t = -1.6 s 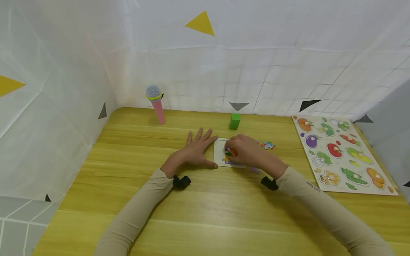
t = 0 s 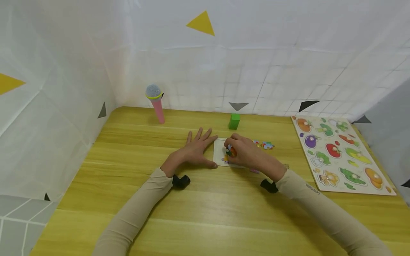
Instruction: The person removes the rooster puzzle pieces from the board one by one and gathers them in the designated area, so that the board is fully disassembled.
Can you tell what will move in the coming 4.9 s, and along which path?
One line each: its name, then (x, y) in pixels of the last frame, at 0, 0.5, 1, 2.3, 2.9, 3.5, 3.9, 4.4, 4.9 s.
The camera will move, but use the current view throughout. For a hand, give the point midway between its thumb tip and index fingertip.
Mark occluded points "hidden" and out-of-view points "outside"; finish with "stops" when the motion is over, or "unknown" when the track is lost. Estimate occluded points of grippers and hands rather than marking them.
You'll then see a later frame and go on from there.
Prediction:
multicolored rooster body puzzle piece: (229, 151) (230, 151) (240, 152) (263, 152) (269, 154) stops
right hand: (230, 154) (231, 153) (241, 155) (265, 155) (271, 158) (272, 160) (272, 160) (270, 159) (257, 158)

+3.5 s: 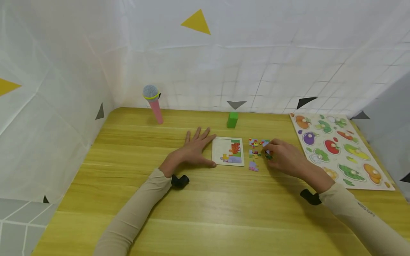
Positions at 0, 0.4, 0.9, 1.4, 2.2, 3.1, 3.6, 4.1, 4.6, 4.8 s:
right hand: (270, 158) (270, 159) (268, 157) (255, 157) (239, 159) (228, 159) stops

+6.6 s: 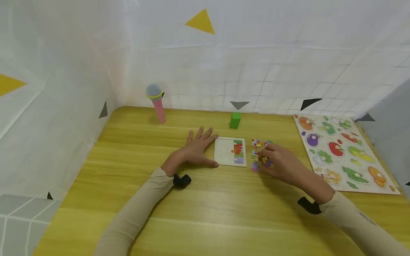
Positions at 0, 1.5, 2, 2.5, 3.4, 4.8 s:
yellow and purple puzzle piece: (265, 161) (274, 170) stops
right hand: (265, 165) (273, 173) (272, 170) (262, 163) (245, 152) (237, 150)

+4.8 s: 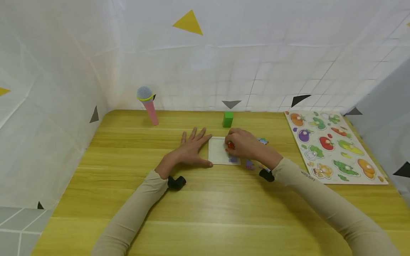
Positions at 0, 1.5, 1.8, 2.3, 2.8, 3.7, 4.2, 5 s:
green and red puzzle piece: (229, 144) (230, 144) (230, 144) (230, 144) (230, 143) (243, 143) (254, 143) (270, 143)
right hand: (230, 149) (231, 148) (231, 148) (230, 145) (230, 146) (244, 146) (253, 147) (269, 146)

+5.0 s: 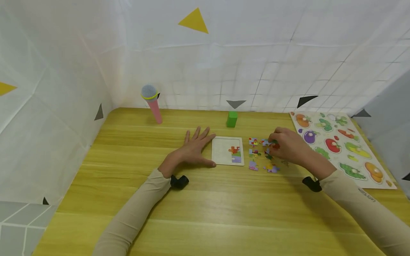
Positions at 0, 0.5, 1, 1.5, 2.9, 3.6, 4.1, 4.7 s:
right hand: (274, 148) (279, 145) (279, 145) (275, 145) (243, 145) (235, 150) (236, 154) (236, 154)

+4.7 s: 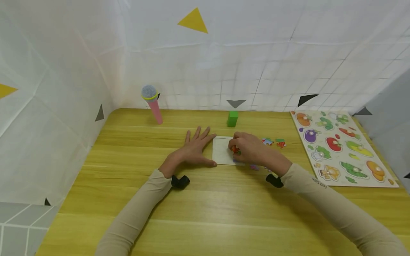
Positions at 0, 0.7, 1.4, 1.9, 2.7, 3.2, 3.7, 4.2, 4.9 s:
orange rooster tail puzzle piece: (236, 150) (239, 148) (254, 149) (265, 148) (279, 151) (283, 152) (283, 153) (283, 154) hidden
right hand: (236, 154) (238, 152) (253, 153) (265, 152) (279, 154) (282, 156) (283, 157) (284, 157) (268, 155)

